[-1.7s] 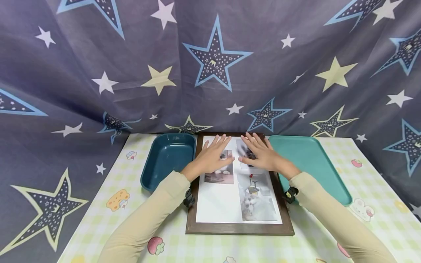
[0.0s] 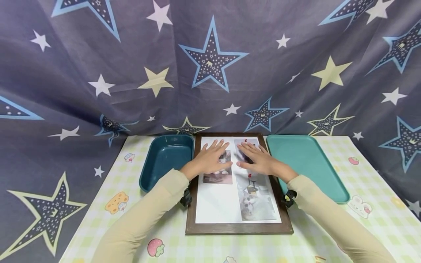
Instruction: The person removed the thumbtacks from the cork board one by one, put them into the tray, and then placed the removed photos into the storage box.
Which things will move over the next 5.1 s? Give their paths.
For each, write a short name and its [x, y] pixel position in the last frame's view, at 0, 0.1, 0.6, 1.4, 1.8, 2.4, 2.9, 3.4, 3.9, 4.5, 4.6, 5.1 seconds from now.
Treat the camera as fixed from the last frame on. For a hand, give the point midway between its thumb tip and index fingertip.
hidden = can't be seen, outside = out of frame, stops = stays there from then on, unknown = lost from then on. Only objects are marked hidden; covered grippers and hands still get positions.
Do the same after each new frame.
left hand: [225, 152] [225, 151] [228, 148] [239, 154] [240, 156] stops
right hand: [232, 152] [232, 152] [238, 143] [244, 134] [242, 135] [242, 137] [241, 139] stops

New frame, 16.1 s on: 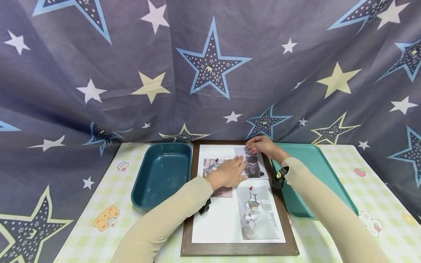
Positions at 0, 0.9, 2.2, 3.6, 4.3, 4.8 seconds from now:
red thumbtack: [247, 145] [257, 142] [282, 142] [286, 150] [283, 152] [281, 153]
right hand: [241, 145] [250, 142] [274, 141] [278, 151] stops

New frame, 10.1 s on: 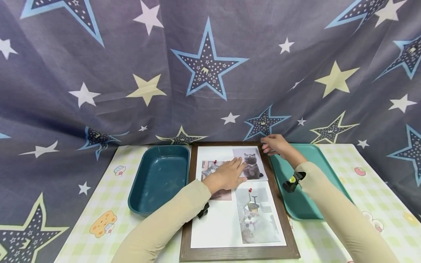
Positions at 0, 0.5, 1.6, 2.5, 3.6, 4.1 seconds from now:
right hand: [255, 140] [247, 138] [248, 138] [251, 143] [254, 150] [252, 154]

